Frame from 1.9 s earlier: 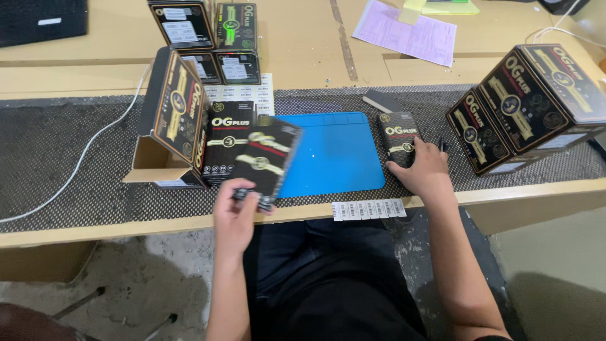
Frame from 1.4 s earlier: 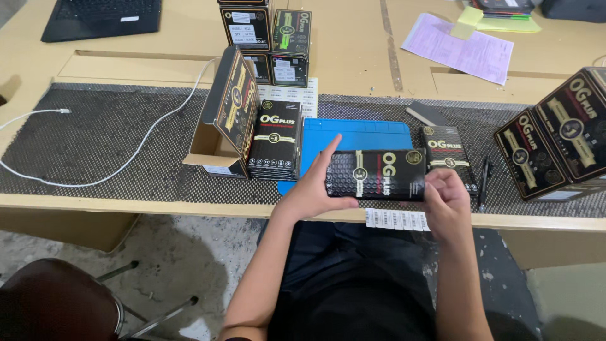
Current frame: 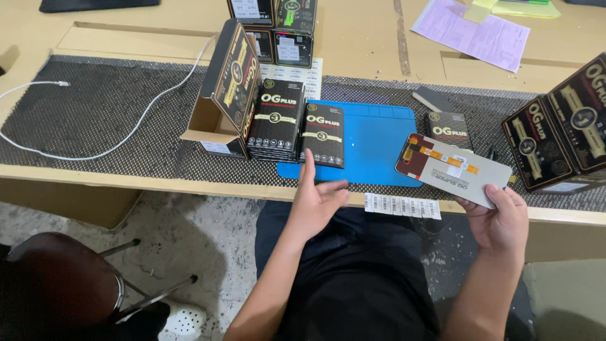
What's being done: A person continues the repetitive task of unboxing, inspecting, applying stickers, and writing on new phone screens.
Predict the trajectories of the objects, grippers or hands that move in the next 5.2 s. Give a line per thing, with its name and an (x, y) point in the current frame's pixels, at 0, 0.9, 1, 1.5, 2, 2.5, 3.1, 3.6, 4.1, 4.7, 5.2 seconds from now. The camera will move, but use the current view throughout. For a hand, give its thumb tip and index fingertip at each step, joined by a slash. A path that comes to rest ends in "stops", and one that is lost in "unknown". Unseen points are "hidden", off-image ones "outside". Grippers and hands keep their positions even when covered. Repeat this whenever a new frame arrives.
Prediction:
phone screen with orange flex cable: (454, 170) (376, 96) (379, 67) (349, 85) (374, 101) (372, 102) (371, 102) (371, 102) (365, 98) (324, 86) (350, 95)
left hand: (347, 190)/(305, 150) (345, 122)/(361, 92) (344, 103)/(362, 70) (346, 165)/(348, 86) (360, 157)/(364, 106) (361, 160)/(364, 110) (364, 157)/(380, 114) (366, 168)/(367, 107) (362, 154)/(371, 111) (325, 135)/(331, 91) (348, 160)/(353, 104)
right hand: (489, 187)/(477, 176) (372, 138)/(399, 97) (369, 124)/(388, 86) (356, 165)/(355, 151) (364, 181)/(378, 200) (377, 184)/(382, 205) (355, 188)/(353, 184) (353, 187)/(357, 184) (358, 191)/(360, 192) (345, 230)/(347, 230) (364, 199)/(369, 192)

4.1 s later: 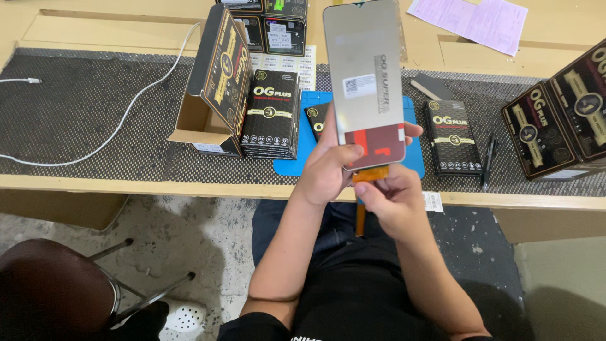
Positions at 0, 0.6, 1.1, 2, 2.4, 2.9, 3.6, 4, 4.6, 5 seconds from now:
phone screen with orange flex cable: (365, 85) (321, 73) (351, 83) (371, 92) (362, 82) (360, 82) (377, 90) (403, 134) (412, 151) (415, 155)
left hand: (364, 148)/(373, 99) (323, 126)/(328, 78) (349, 154)/(352, 92) (372, 174)/(366, 102) (364, 139)/(350, 86) (376, 134)/(356, 85) (374, 156)/(377, 97) (377, 185)/(400, 140) (376, 167)/(385, 137) (380, 169)/(389, 142)
right hand: (359, 185)/(361, 186) (346, 227)/(349, 227) (367, 196)/(374, 188) (374, 189)/(379, 178) (373, 149)/(386, 110) (359, 152)/(407, 98) (400, 159)/(412, 110) (438, 131)/(440, 60) (460, 186)/(441, 158) (464, 186)/(451, 118)

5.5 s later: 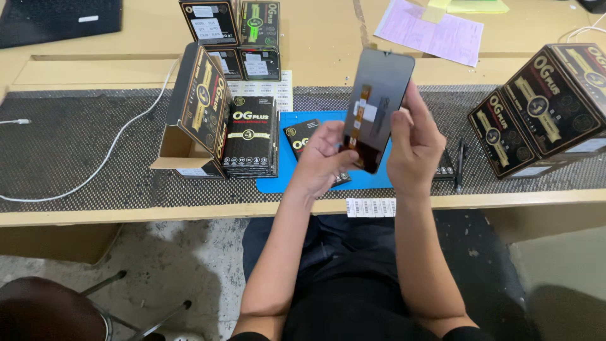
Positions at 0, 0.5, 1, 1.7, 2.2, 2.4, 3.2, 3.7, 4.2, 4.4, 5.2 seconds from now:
phone screen with orange flex cable: (377, 110) (358, 127) (345, 138) (343, 186) (342, 188) (334, 193) (340, 142) (342, 143) (335, 139) (330, 137) (355, 148)
clear OG Plus printed protective film: hidden hidden hidden hidden hidden hidden hidden (342, 143) (328, 145) (323, 165) (370, 198)
left hand: (361, 155)/(350, 129) (360, 197)/(355, 130) (358, 195)/(366, 187) (340, 139)/(345, 130) (335, 132)/(341, 117) (335, 157)/(337, 136) (314, 179)/(312, 173) (314, 180)/(315, 171) (315, 183)/(311, 170) (314, 181)/(308, 167) (309, 190)/(311, 178)
right hand: (401, 119)/(412, 92) (360, 140)/(374, 106) (349, 150)/(339, 119) (345, 203)/(321, 146) (346, 206)/(326, 141) (335, 210)/(335, 138) (378, 142)/(376, 110) (390, 124)/(391, 117) (342, 131)/(342, 138) (338, 192)/(340, 189) (432, 191)/(431, 191)

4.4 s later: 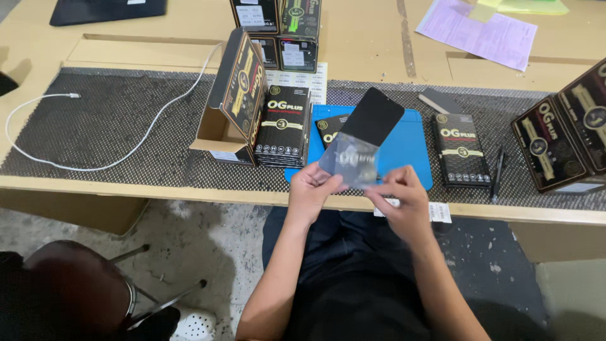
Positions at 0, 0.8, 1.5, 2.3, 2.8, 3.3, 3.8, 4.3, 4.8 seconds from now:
phone screen with orange flex cable: (362, 134) (392, 149) (390, 127) (395, 146) (372, 128) (379, 152) (379, 157) (374, 159) (385, 165)
clear OG Plus printed protective film: (352, 163) (403, 201) (393, 173) (391, 206) (370, 128) (380, 154) (379, 157) (374, 155) (384, 147)
left hand: (341, 178)/(336, 164) (340, 187)/(343, 175) (337, 158)/(327, 117) (325, 172)/(317, 133) (320, 155)/(316, 125) (321, 163)/(321, 133) (326, 173)/(324, 135) (316, 159)/(318, 140) (323, 148)/(330, 146)
right hand: (366, 191)/(369, 188) (471, 200)/(470, 200) (465, 187)/(464, 187) (461, 228)/(456, 223) (453, 151)/(456, 151) (441, 176)/(446, 170) (445, 166)/(445, 164) (440, 150)/(441, 150) (460, 139)/(463, 139)

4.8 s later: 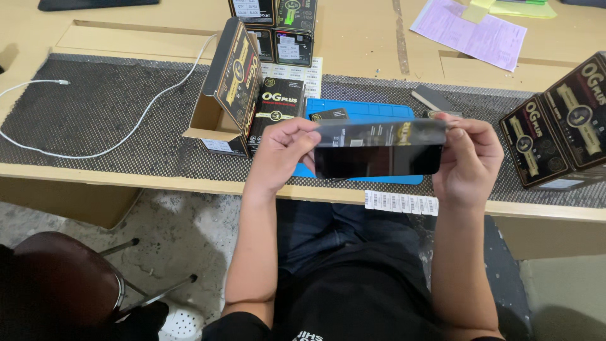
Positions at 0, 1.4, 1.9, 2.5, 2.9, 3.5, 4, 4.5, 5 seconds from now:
phone screen with orange flex cable: (379, 153) (397, 162) (376, 130) (382, 90) (376, 94) (377, 106) (374, 108) (360, 117) (350, 119)
clear OG Plus printed protective film: (379, 135) (412, 135) (379, 129) (382, 90) (376, 94) (377, 106) (374, 108) (360, 117) (350, 119)
left hand: (318, 136)/(325, 134) (331, 132)/(338, 132) (313, 121)/(317, 112) (328, 154)/(329, 140) (335, 149)/(332, 139) (350, 160)/(347, 137) (340, 149)/(345, 140) (345, 154)/(334, 127) (322, 138)/(329, 139)
right hand: (453, 129)/(456, 129) (523, 114)/(525, 120) (488, 183)/(485, 187) (369, 175)/(369, 129) (419, 127)/(407, 116) (353, 157)/(358, 144) (354, 159)/(356, 153) (349, 164)/(351, 155) (344, 168)/(345, 159)

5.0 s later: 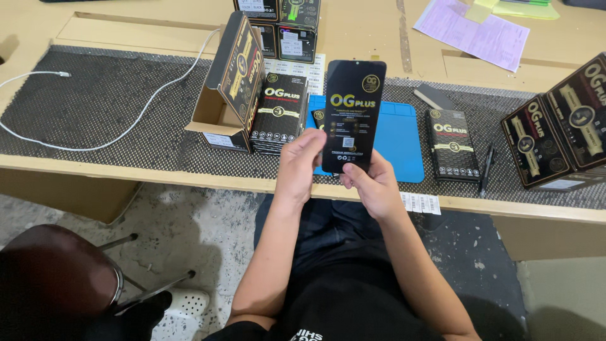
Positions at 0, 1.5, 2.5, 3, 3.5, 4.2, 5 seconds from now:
phone screen with orange flex cable: (352, 117) (363, 117) (355, 116) (363, 117) (375, 108) (371, 111) (325, 110)
clear OG Plus printed protective film: (352, 117) (363, 117) (355, 116) (363, 117) (375, 108) (371, 111) hidden
left hand: (324, 136)/(331, 137) (338, 149)/(344, 138) (333, 141)/(342, 133) (341, 143)/(345, 136) (348, 155)/(347, 132) (356, 162)/(353, 126) (329, 176)/(336, 123)
right hand: (346, 166)/(346, 157) (349, 166)/(351, 156) (349, 165)/(351, 154) (350, 164)/(352, 154) (358, 159)/(364, 150) (357, 158)/(360, 147) (344, 189)/(332, 178)

